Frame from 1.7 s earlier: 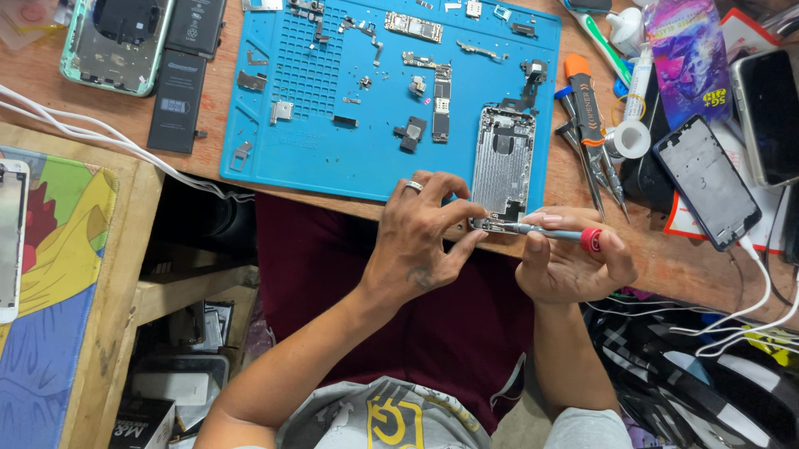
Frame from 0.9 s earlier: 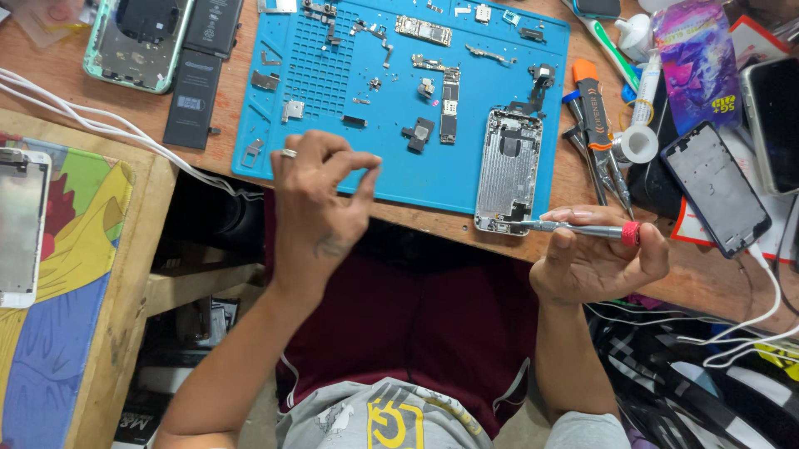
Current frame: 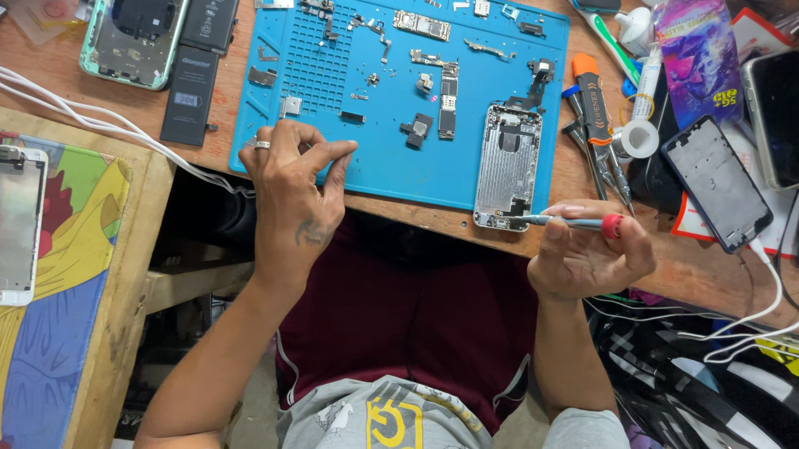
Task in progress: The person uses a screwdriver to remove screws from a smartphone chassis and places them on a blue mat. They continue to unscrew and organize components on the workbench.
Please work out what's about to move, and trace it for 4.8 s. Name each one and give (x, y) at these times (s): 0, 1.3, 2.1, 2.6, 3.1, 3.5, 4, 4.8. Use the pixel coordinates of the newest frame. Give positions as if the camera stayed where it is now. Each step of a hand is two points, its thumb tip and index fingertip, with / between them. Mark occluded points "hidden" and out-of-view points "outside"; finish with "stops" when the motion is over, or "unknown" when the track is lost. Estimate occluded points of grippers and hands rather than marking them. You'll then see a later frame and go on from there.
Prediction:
silver screwdriver with red cap: (564, 222) (540, 242) (534, 255) (526, 257) (528, 253) (525, 255) (535, 253) (550, 238)
silver phone chassis: (508, 168) (515, 163) (503, 172) (510, 178) (511, 179) (510, 181) (512, 180) (533, 179)
left hand: (352, 160)/(355, 149) (484, 228)/(484, 216) (483, 230)/(480, 219) (478, 226)/(477, 222) (473, 230)/(479, 225) (482, 245)/(477, 225) (488, 240)/(484, 227) (497, 229)/(501, 220)
right hand: (556, 224)/(631, 220) (519, 231)/(583, 250) (508, 250)/(573, 272) (499, 257)/(564, 278) (506, 266)/(568, 263) (505, 263)/(566, 268) (522, 254)/(577, 261) (540, 238)/(598, 245)

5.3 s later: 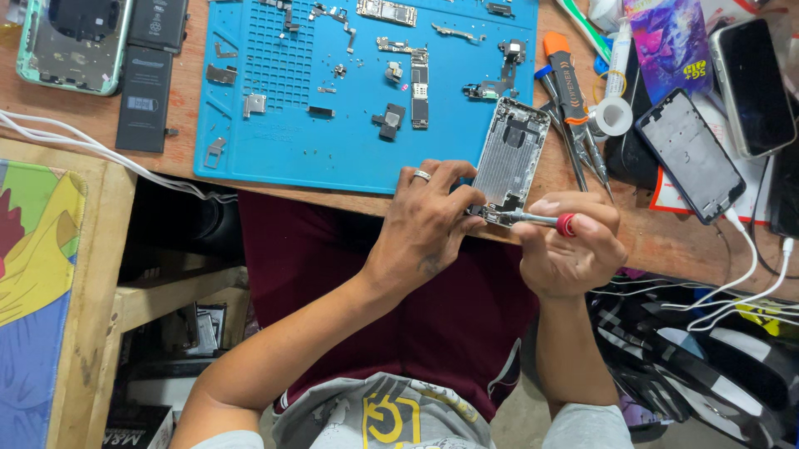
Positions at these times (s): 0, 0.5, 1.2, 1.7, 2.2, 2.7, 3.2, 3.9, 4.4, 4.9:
silver screwdriver with red cap: (531, 218) (543, 216) (569, 213) (564, 212) (570, 213) (553, 226) (544, 221) (535, 227) (542, 221) (543, 221)
left hand: (481, 221)/(479, 206) (483, 223)/(481, 201) (403, 182)/(403, 174) (340, 164)/(340, 160) (332, 152)/(338, 133) (488, 234)/(496, 208) (490, 226)/(491, 210) (478, 219)/(488, 211) stops
right hand: (520, 229)/(583, 219) (546, 219)/(604, 210) (576, 221)/(652, 211) (572, 218)/(643, 209) (579, 219)/(647, 212) (556, 232)/(613, 232) (545, 225)/(601, 223) (526, 232)/(583, 235) (550, 228)/(593, 215) (541, 225)/(599, 216)

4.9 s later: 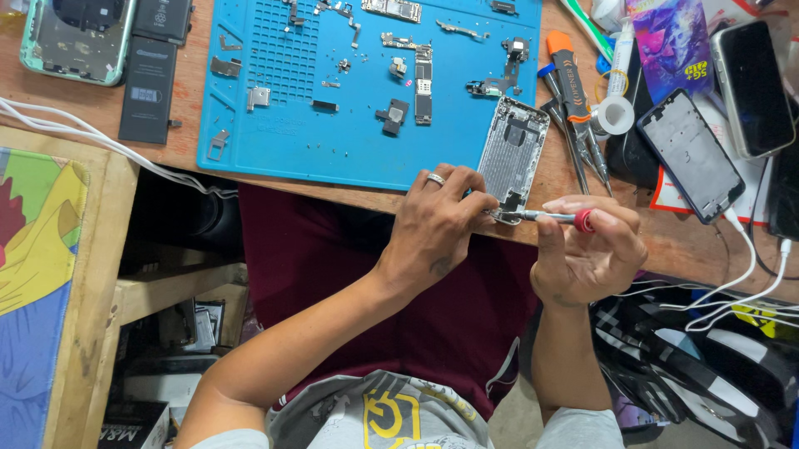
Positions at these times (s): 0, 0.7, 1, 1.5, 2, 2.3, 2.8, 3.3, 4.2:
silver screwdriver with red cap: (543, 216) (551, 211) (550, 211) (558, 215) (587, 215) (579, 206) (582, 207) (577, 207) (539, 216)
left hand: (483, 219)/(491, 205) (489, 219)/(492, 204) (491, 219)/(494, 201) (496, 214)/(493, 204) (462, 203)/(459, 196) (362, 166)/(358, 159) (353, 167)/(350, 158) (391, 181)/(394, 159) (482, 219)/(486, 200)
right hand: (541, 220)/(599, 211) (547, 216)/(611, 204) (546, 217)/(608, 205) (557, 219)/(626, 212) (579, 219)/(663, 215) (580, 208)/(658, 201) (585, 207)/(661, 201) (581, 210)/(658, 203) (529, 221)/(588, 213)

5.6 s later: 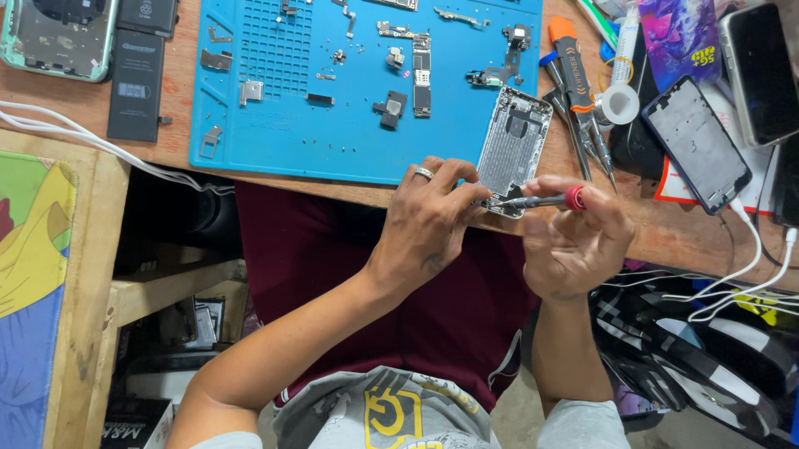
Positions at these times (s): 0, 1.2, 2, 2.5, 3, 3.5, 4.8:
silver screwdriver with red cap: (539, 201) (574, 203) (594, 204) (646, 192) (635, 192) stops
left hand: (479, 207)/(484, 194) (413, 193)/(410, 186) (328, 162)/(330, 152) (503, 202)/(497, 200) (500, 202)/(496, 198) (485, 202)/(490, 200) (489, 197)/(496, 203)
right hand: (530, 218)/(590, 195) (569, 207)/(657, 196) (589, 211)/(684, 201) (648, 193)/(730, 184) (642, 194)/(715, 185) (636, 193)/(709, 182) (634, 192)/(707, 183)

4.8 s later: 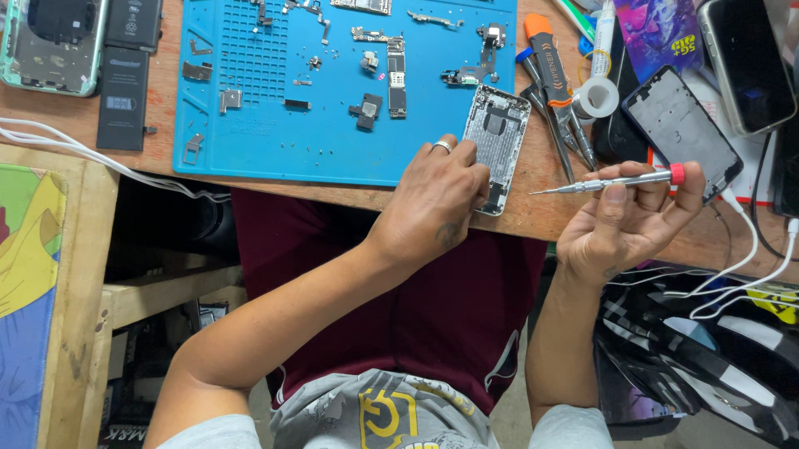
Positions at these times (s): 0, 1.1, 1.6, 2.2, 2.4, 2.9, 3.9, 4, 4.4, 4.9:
left hand: (466, 194)/(472, 199) (462, 201)/(472, 199) (453, 206)/(473, 191) (414, 181)/(435, 163) (347, 118)/(353, 122) (325, 110)/(322, 121) (308, 129)/(322, 130) (312, 124)/(322, 128) (359, 133)/(363, 132) (486, 222)/(479, 186)

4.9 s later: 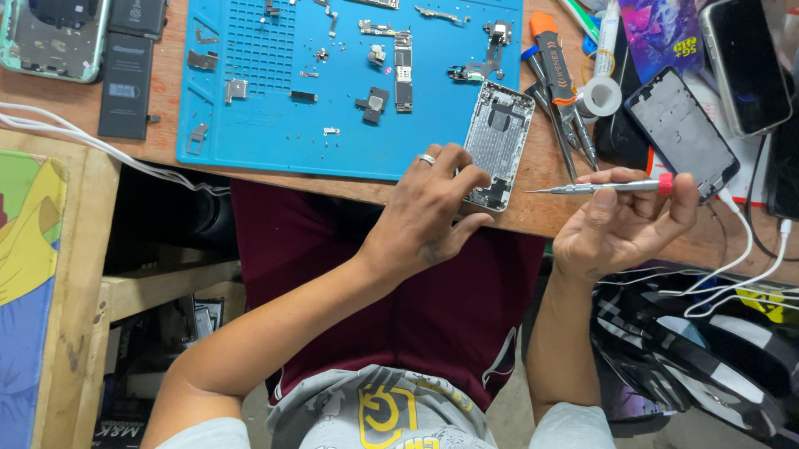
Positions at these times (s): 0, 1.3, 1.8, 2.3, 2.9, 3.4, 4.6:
silver screwdriver with red cap: (603, 187) (527, 206) (518, 214) (515, 220) (520, 213) (526, 212) (549, 206)
left hand: (487, 219)/(482, 182) (475, 211)/(473, 195) (473, 207)/(470, 199) (472, 207)/(468, 199) (471, 207)/(468, 199) (468, 206)/(470, 197) (478, 207)/(475, 199)
right hand: (604, 190)/(681, 178) (525, 212)/(583, 206) (502, 215)/(559, 219) (507, 224)/(560, 228) (515, 226)/(564, 215) (525, 215)/(581, 207) (554, 212)/(622, 201)

